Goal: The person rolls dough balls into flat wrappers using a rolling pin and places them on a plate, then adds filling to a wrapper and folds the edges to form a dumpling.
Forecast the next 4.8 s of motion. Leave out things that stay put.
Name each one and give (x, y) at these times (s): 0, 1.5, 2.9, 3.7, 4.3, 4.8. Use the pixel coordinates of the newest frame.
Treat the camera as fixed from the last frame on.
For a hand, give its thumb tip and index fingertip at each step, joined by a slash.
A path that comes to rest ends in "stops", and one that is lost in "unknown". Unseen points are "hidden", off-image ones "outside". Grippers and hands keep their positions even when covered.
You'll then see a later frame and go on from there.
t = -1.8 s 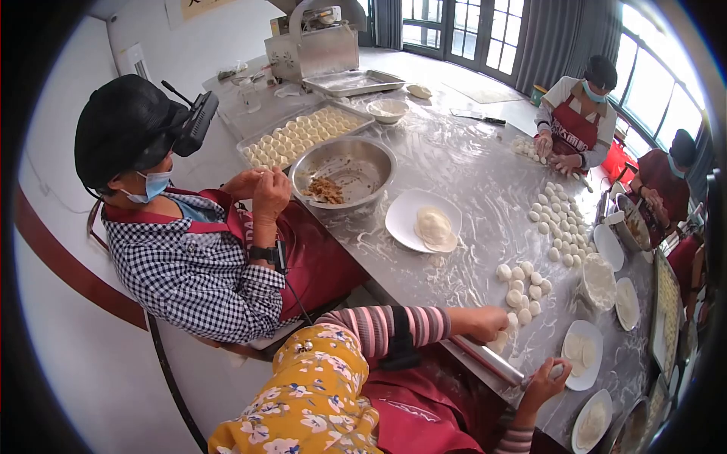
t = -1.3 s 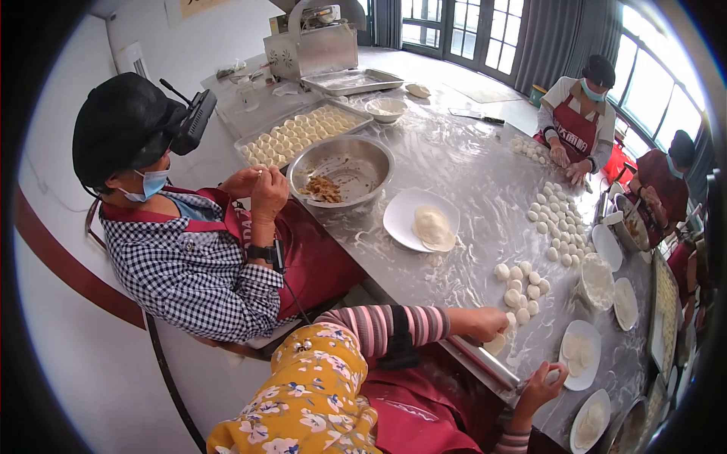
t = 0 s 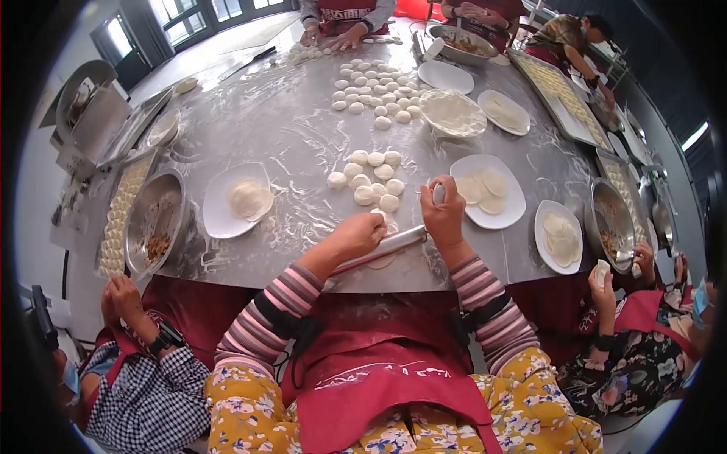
metal rolling pin with handle: (381, 249) (380, 274) (392, 280) (388, 276) (382, 259) (382, 255)
white dough piece: hidden hidden (391, 193) (389, 231) (382, 238) (386, 241)
left hand: (381, 235)/(380, 233) (374, 227)/(373, 226) (392, 208)/(394, 201) (385, 239)/(383, 234) stops
right hand: (424, 189)/(434, 187) (442, 229)/(454, 227) (446, 237)/(456, 236) (446, 233)/(453, 235) (436, 209)/(445, 206) (430, 200)/(441, 199)

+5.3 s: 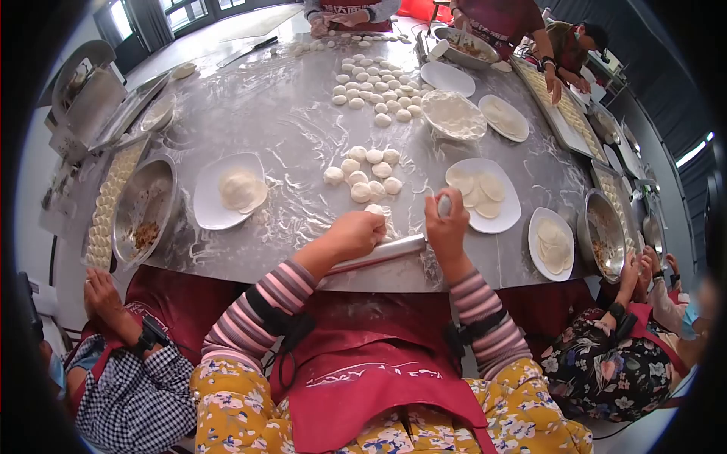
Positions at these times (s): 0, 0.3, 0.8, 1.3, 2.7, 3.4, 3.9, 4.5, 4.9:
metal rolling pin with handle: (377, 254) (377, 270) (376, 270) (375, 270) (375, 277) (379, 266) (376, 277) (376, 271) (386, 276)
white dough piece: (384, 238) (382, 248) (380, 249) (379, 247) (381, 252) (384, 247) (380, 250) (376, 249) (375, 254)
right hand: (431, 198)/(441, 199) (438, 225)/(449, 226) (438, 229)/(450, 229) (439, 226)/(449, 225) (442, 240)/(455, 239) (439, 220)/(451, 218) (443, 239)/(454, 239) (440, 229)/(450, 228) (437, 237)/(448, 234)

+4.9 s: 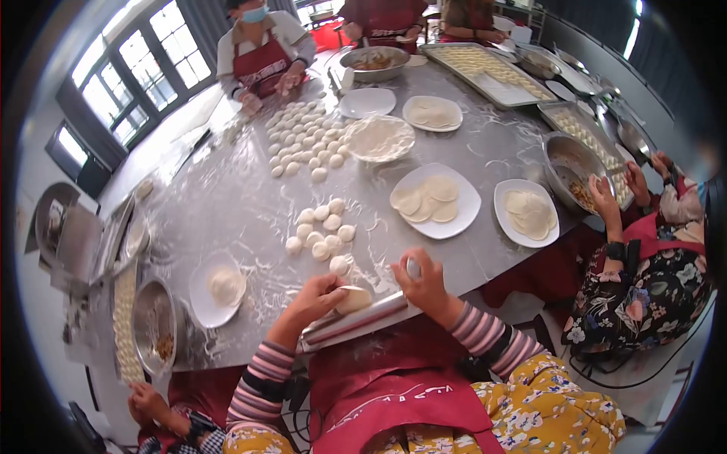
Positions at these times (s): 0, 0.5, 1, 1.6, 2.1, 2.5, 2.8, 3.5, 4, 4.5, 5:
metal rolling pin with handle: (358, 320) (379, 319) (366, 322) (363, 322) (359, 320) (360, 321) (360, 321) (358, 321) (360, 320) (365, 315) (350, 310)
white dough piece: (352, 300) (407, 202) stops
white dough piece: (338, 266) (338, 266) (337, 266) (336, 282) (336, 280) (333, 281) (333, 280) (333, 278) (335, 281) (350, 287) (350, 295)
left hand: (346, 292)/(345, 294) (395, 204)/(396, 205) (341, 280)/(346, 264) (335, 280)/(336, 275) (332, 276)/(335, 270) (338, 279)/(337, 273) (331, 274)/(336, 271) (333, 275)/(337, 272) (335, 275)/(339, 273) (347, 281)/(345, 279) (338, 292)/(337, 288)
right hand: (393, 267)/(398, 262) (397, 277)/(409, 267) (396, 274)/(407, 267) (394, 270)/(404, 263) (393, 266)/(403, 262) (393, 267)/(403, 262) (393, 268)/(403, 262) (392, 268)/(403, 263) (392, 269)/(401, 263) (398, 268)/(402, 267) (384, 247)/(392, 244)

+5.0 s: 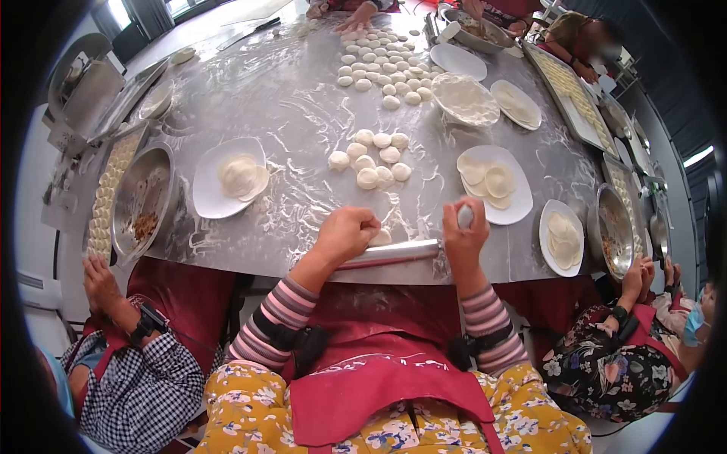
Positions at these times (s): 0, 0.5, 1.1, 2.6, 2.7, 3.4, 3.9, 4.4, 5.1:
metal rolling pin with handle: (384, 254) (380, 269) (383, 272) (384, 251) (386, 239) (388, 249) (388, 237) (384, 239) (421, 278)
white dough piece: (379, 237) (381, 240) (395, 222) (395, 229) (395, 218) (396, 227) (394, 218) (392, 218) (488, 179)
white dough piece: (401, 171) (401, 171) (401, 171) (401, 171) (401, 171) (401, 171) (401, 171) (401, 171) (418, 160)
left hand: (373, 229)/(372, 225) (373, 230)/(370, 227) (393, 214)/(390, 209) (386, 227)/(383, 225) (391, 218)/(386, 217) (392, 221)/(388, 221) (393, 217)/(389, 215) (385, 221)/(383, 220) (469, 163)/(467, 154)
right hand: (448, 205)/(459, 205) (452, 226)/(462, 227) (452, 241)/(465, 241) (447, 197)/(458, 196) (437, 178)/(447, 177) (444, 194)/(456, 192) (436, 174)/(448, 171) (438, 177)/(450, 176) (454, 245)/(468, 243)

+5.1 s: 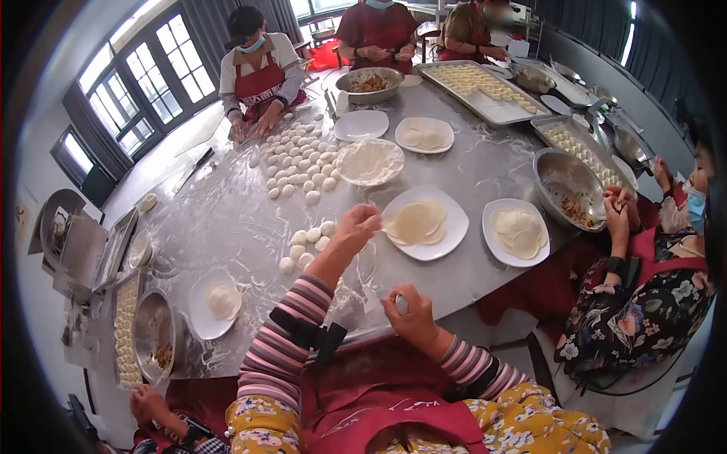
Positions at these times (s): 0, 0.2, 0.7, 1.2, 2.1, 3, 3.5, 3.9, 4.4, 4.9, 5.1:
metal rolling pin with handle: (363, 338) (359, 338) (352, 341) (337, 340) (334, 316) (334, 318) (333, 314) (336, 327) (336, 337) (338, 342) (335, 319)
white dough piece: (341, 241) (345, 236) (332, 244) (332, 305) (327, 304) (339, 299) (338, 293) (343, 310) (344, 314) (345, 311) (343, 299)
left hand: (379, 224)/(378, 216) (351, 252)/(352, 242) (337, 258)/(338, 256) (335, 302)/(331, 299) (329, 303)/(325, 301) (336, 297)/(330, 297) (336, 294)/(331, 293) (337, 309)/(335, 307) (336, 311)/(334, 310) (337, 310)/(336, 307) (336, 300)/(333, 300)
right hand: (384, 301)/(393, 295) (385, 299)/(395, 292) (381, 296)/(390, 289) (378, 289)/(385, 283) (353, 252)/(359, 247) (355, 255)/(360, 249) (347, 248)/(354, 242) (367, 263)/(373, 259) (378, 281)/(384, 277) (381, 290)/(388, 286) (356, 254)/(362, 250)

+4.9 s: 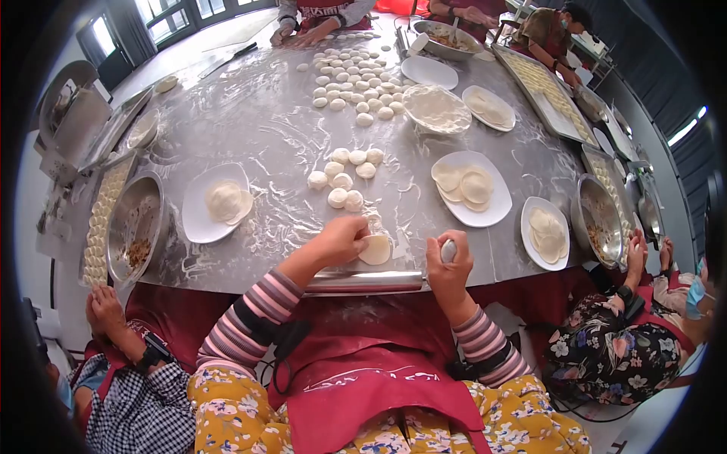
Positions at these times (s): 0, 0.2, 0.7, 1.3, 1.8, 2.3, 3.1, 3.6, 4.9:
metal rolling pin with handle: (365, 281) (366, 254) (367, 265) (369, 258) (367, 269) (363, 278) (384, 281) (396, 282) (377, 273)
white dough piece: (375, 249) (376, 234) (379, 244) (379, 239) (377, 248) (370, 252) (365, 253) (476, 186) (476, 186)
left hand: (367, 244)/(365, 242) (369, 234)/(364, 232) (369, 244)/(368, 240) (374, 242)/(371, 240) (370, 241)/(367, 238) (364, 239)/(361, 238) (376, 243)/(368, 235) (440, 175)/(433, 175) (368, 228)/(361, 199)
right hand: (430, 237)/(441, 235) (414, 191)/(424, 189) (422, 208)/(432, 207) (418, 199)/(429, 197) (427, 215)/(436, 213) (430, 231)/(442, 231) (431, 245)/(446, 241) (433, 251)/(448, 245) (430, 229)/(439, 231)

